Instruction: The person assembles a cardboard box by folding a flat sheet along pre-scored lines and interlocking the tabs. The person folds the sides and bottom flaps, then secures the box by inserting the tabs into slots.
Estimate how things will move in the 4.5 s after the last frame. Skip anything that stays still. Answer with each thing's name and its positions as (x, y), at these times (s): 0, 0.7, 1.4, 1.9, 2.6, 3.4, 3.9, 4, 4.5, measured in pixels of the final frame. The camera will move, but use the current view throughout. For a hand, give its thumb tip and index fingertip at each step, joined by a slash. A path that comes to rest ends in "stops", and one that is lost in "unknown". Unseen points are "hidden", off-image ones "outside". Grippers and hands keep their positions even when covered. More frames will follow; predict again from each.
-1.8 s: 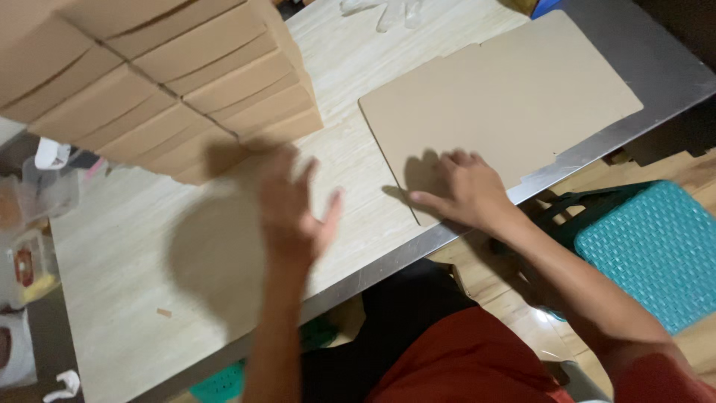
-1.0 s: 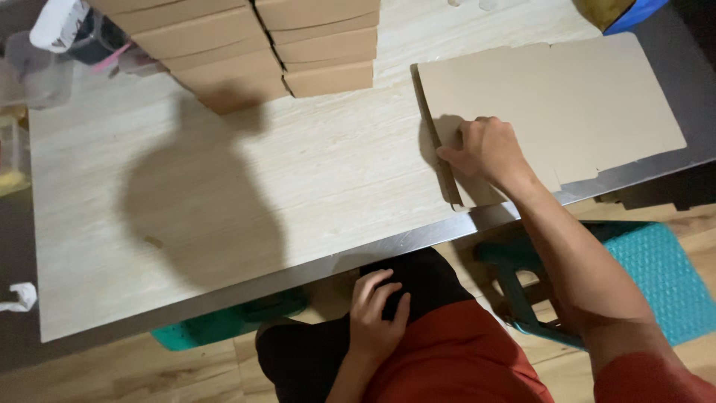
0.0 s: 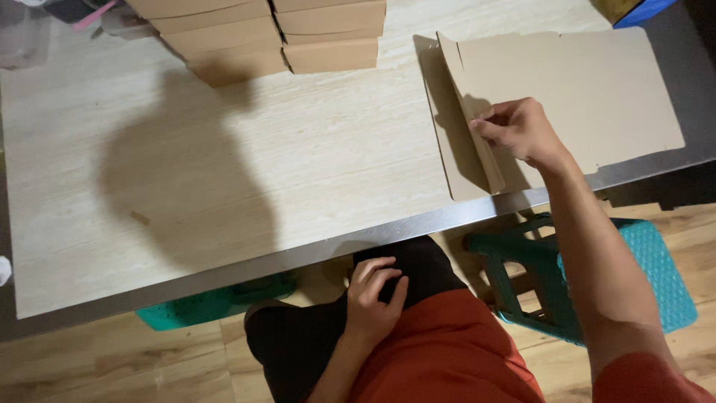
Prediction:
flat die-cut cardboard box blanks: (562, 107) (563, 107) (526, 97) (612, 115) (388, 236) (286, 192) (279, 189) stops
left hand: (403, 276)/(399, 275) (404, 280)/(399, 278) (398, 277)/(393, 274) (401, 240)/(406, 229) (321, 296)/(318, 266) (222, 296)/(211, 285) (311, 259)/(296, 237) (302, 256)/(295, 238) (280, 271)/(283, 256)
right hand: (472, 123)/(473, 130) (469, 125)/(474, 140) (542, 112)/(541, 123) (638, 287)/(598, 246) (465, 314)/(445, 304) (338, 230)/(353, 222) (318, 238)/(319, 216) (320, 251)/(314, 232) (332, 250)/(318, 240)

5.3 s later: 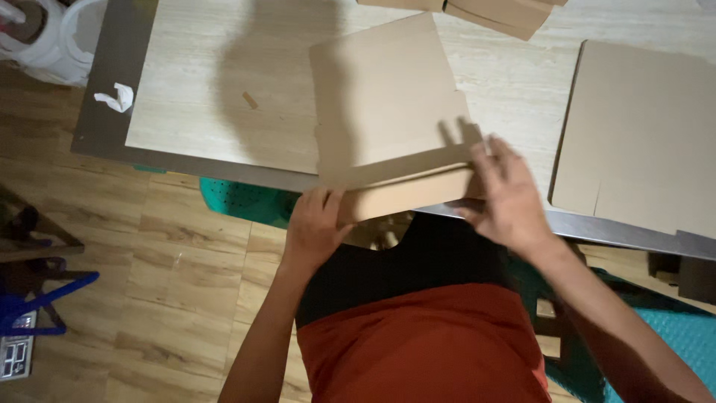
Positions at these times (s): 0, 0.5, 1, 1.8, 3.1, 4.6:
flat die-cut cardboard box blanks: (389, 129) (398, 154) (408, 164) (395, 140) (400, 128) (411, 182)
left hand: (351, 224)/(341, 191) (337, 236)/(344, 229) (340, 230)/(339, 220) (348, 161)/(316, 158) (336, 143)/(291, 128) (357, 262)/(347, 228)
right hand: (460, 211)/(476, 152) (500, 208)/(488, 200) (509, 241)/(487, 181) (448, 144)/(477, 133) (505, 377)/(494, 362) (434, 150)/(478, 113)

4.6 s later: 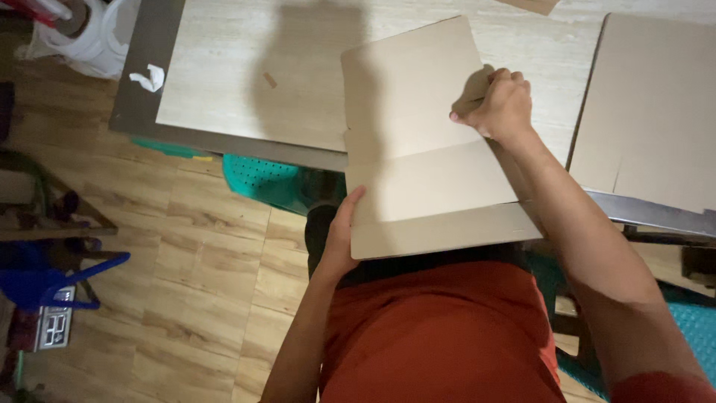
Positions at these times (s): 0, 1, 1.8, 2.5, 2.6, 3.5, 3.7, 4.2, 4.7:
flat die-cut cardboard box blanks: (427, 148) (418, 136) (451, 150) (451, 157) (451, 158) (457, 151) (456, 140) (459, 143) (459, 146)
left hand: (371, 224)/(363, 191) (354, 168)/(353, 163) (346, 122)/(354, 96) (408, 132)/(404, 101) (402, 125)/(403, 100) (419, 120)/(417, 81) (428, 122)/(412, 90) (359, 93)/(389, 91) (377, 80)/(344, 43)
right hand: (451, 118)/(497, 80) (464, 96)/(495, 68) (495, 91)/(484, 77) (527, 92)/(490, 80) (528, 108)/(499, 78) (461, 97)/(490, 57) (456, 180)/(453, 96) (494, 59)/(474, 41) (456, 41)/(434, 22)

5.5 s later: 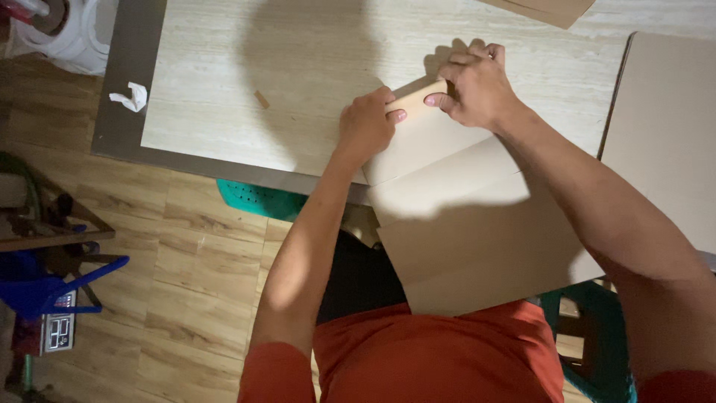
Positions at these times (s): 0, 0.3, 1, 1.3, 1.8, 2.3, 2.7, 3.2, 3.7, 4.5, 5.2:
flat die-cut cardboard box blanks: (464, 196) (467, 185) (428, 177) (408, 165) (444, 170) (484, 196) (499, 199) (490, 200) (482, 202) (483, 224) (480, 226)
left hand: (400, 114)/(391, 108) (395, 103)/(387, 98) (299, 132)/(286, 154) (279, 153)/(284, 148) (338, 219)/(335, 211) (356, 139)/(364, 131) (372, 150)/(370, 141) (364, 131)/(368, 135) (361, 172)/(369, 156) (417, 184)/(409, 153) (411, 186)/(406, 154)
right hand: (422, 104)/(447, 87) (429, 99)/(453, 67) (532, 183)/(544, 164) (540, 165)/(539, 152) (519, 107)/(543, 87) (585, 144)/(590, 147) (600, 136)/(641, 75) (422, 154)/(434, 116) (417, 162)/(407, 150) (465, 175)/(481, 114) (470, 166)/(473, 137)

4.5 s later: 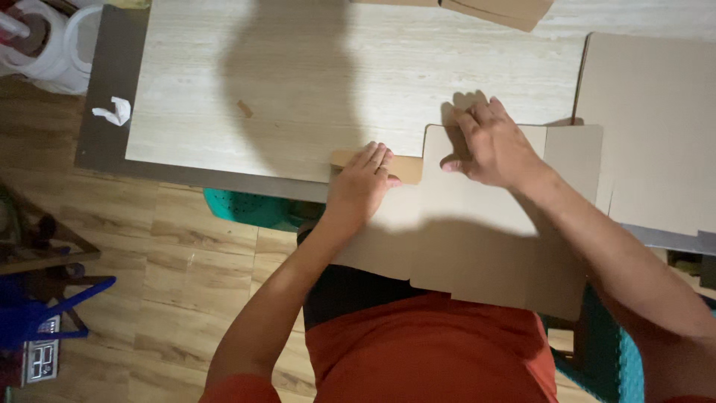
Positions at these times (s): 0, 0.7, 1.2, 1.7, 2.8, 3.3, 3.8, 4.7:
flat die-cut cardboard box blanks: (464, 218) (462, 220) (460, 202) (471, 191) (465, 203) (460, 200) (470, 211) (469, 214)
left hand: (399, 183)/(390, 154) (394, 185)/(387, 154) (392, 182)/(380, 151) (394, 181)/(380, 156) (400, 170)/(393, 132) (487, 123)/(496, 108) (495, 152)/(497, 149) (504, 199)/(496, 172)
right hand: (444, 171)/(455, 113) (449, 163)/(450, 135) (423, 203)/(430, 168) (488, 147)/(491, 98) (490, 173)/(516, 127) (495, 167)/(545, 101) (510, 158)/(515, 147) (500, 200)/(510, 159)

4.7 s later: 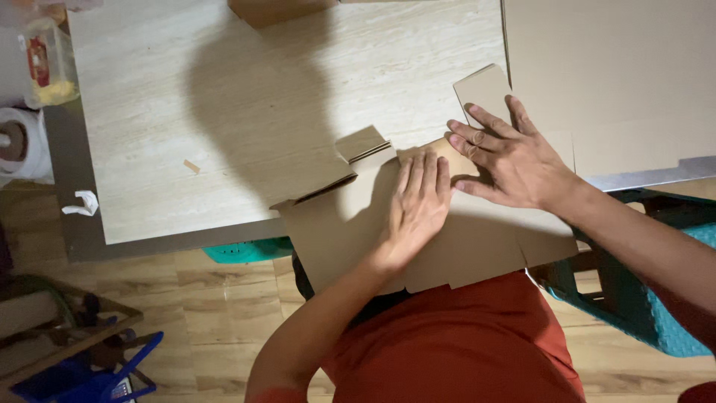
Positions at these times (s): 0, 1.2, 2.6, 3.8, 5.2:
flat die-cut cardboard box blanks: (427, 210) (422, 216) (388, 152) (383, 138) (370, 135)
left hand: (458, 185)/(442, 160) (411, 155)/(417, 154) (445, 227)/(439, 215) (448, 185)/(436, 162) (370, 168)/(364, 167)
right hand: (455, 188)/(453, 141) (531, 132)/(503, 123) (500, 193)/(497, 191) (482, 172)/(494, 156) unknown

